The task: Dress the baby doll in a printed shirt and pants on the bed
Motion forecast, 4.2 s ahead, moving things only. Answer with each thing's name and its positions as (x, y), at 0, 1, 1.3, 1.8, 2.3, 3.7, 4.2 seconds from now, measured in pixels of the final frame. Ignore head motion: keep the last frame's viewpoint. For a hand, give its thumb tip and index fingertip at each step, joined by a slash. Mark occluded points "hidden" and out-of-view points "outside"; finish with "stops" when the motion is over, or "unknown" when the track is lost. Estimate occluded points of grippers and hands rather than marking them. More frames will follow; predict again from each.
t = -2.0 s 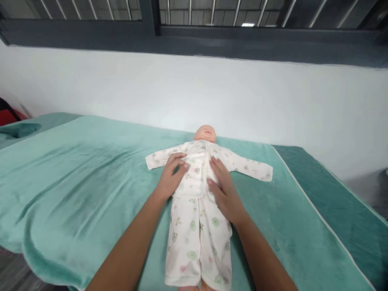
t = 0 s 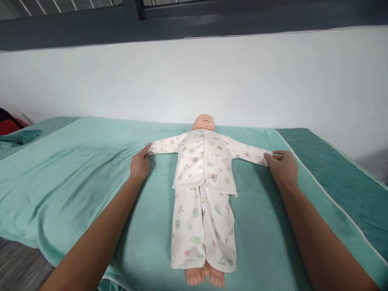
left hand: (147, 153)/(149, 144) (145, 149)/(142, 142) (145, 151)/(143, 144) (142, 152)/(139, 144) (139, 153)/(138, 147) (165, 275)/(168, 271) (164, 268)/(165, 267)
right hand: (266, 154)/(272, 152) (272, 157)/(272, 150) (255, 147)/(254, 140) (205, 132)/(198, 134) (203, 179)/(196, 170) (231, 280)/(224, 258) outside

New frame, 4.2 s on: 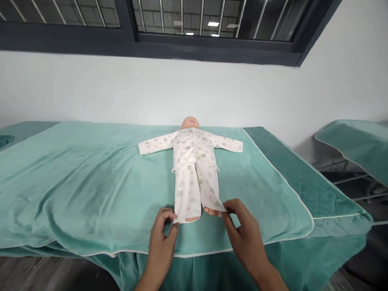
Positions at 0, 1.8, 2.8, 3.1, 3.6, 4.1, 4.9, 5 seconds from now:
white printed baby pants: (197, 191) (198, 183) stops
crumpled white garment with teal print: hidden hidden hidden hidden hidden (121, 236) (246, 167) (246, 168)
left hand: (176, 220)/(176, 219) (176, 155)/(175, 153) (176, 152)/(176, 159) (116, 224)/(117, 222) unknown
right hand: (226, 210)/(222, 211) (215, 152)/(213, 156) (212, 147)/(207, 142) (228, 170)/(223, 162) unknown

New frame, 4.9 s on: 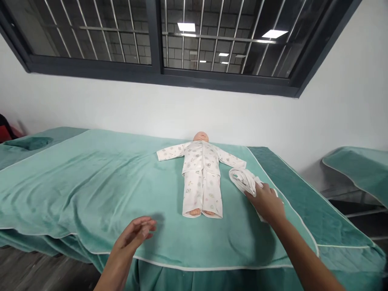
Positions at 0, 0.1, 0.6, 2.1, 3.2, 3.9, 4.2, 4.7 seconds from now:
crumpled white garment with teal print: (250, 186) (249, 187) (265, 200) stops
left hand: (148, 223)/(151, 218) (151, 223)/(153, 220) (192, 153)/(194, 152) (200, 149)/(204, 148) (200, 148)/(205, 146) (199, 150)/(207, 151) (200, 152)/(204, 153) (203, 156)/(203, 158)
right hand: (251, 188)/(255, 180) (250, 192)/(253, 182) (213, 156)/(211, 152) (209, 152)/(205, 149) (209, 152)/(203, 149) (209, 152)/(207, 146) (209, 148)/(208, 155) (207, 149)/(206, 158)

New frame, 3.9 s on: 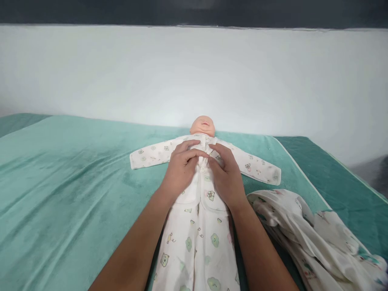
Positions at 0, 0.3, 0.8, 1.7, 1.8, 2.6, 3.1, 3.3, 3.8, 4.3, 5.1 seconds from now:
white printed baby shirt: (202, 170) (202, 169) (203, 170) (205, 166) (205, 167) (204, 168) (202, 167) (203, 169) (203, 169) (202, 171) (180, 171)
baby doll: (201, 185) (201, 185) (201, 185) (201, 185) (201, 185) (201, 185) (201, 185) (201, 185) (201, 185) (201, 185) (206, 177)
left hand: (195, 155)/(209, 157) (196, 160)/(203, 163) (200, 170)/(201, 173) (205, 173)/(210, 168) (205, 172)/(209, 170) (196, 168)/(196, 169) (169, 155)/(167, 152) (152, 158)/(153, 154) (174, 152)/(183, 142) (161, 152)/(169, 143) (162, 157)/(165, 144)
right hand: (213, 158)/(211, 146) (215, 154)/(211, 166) (210, 156)/(208, 173) (207, 157)/(207, 159) (208, 157)/(208, 159) (210, 163)/(209, 160) (230, 159)/(230, 156) (249, 166)/(246, 162) (222, 151)/(217, 141) (235, 146)/(226, 142) (182, 146)/(179, 142)

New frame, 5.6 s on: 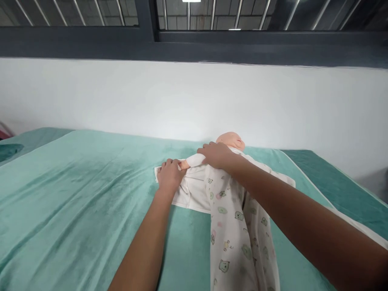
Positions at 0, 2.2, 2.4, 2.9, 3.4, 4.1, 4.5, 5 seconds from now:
white printed baby shirt: (199, 185) (219, 182) (220, 182) (245, 186) (242, 187) (213, 179) stops
baby doll: (233, 192) hidden (216, 186) (209, 180) (202, 180) (212, 180) stops
right hand: (202, 160)/(202, 158) (256, 163)/(252, 162) (255, 164)/(252, 163) (263, 165)/(256, 161) (263, 164)/(262, 159) (264, 160)/(261, 156) (226, 168)/(225, 155) (221, 173)/(226, 173)

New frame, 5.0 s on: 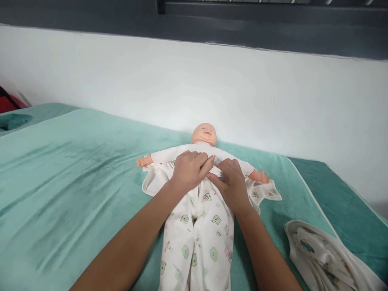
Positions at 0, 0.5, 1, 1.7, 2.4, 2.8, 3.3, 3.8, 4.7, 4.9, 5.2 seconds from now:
white printed baby pants: (198, 230) (194, 252) (192, 266) (184, 289) outside outside outside hidden hidden hidden hidden
left hand: (211, 156)/(201, 169) (188, 165)/(178, 179) (177, 193)/(171, 189) (168, 214)/(164, 216) (159, 248)/(155, 247) outside/(176, 266) outside unknown
right hand: (207, 172)/(213, 173) (217, 175)/(232, 187) (221, 206)/(230, 214) (218, 233)/(224, 242) (214, 287)/(222, 285) outside outside unknown

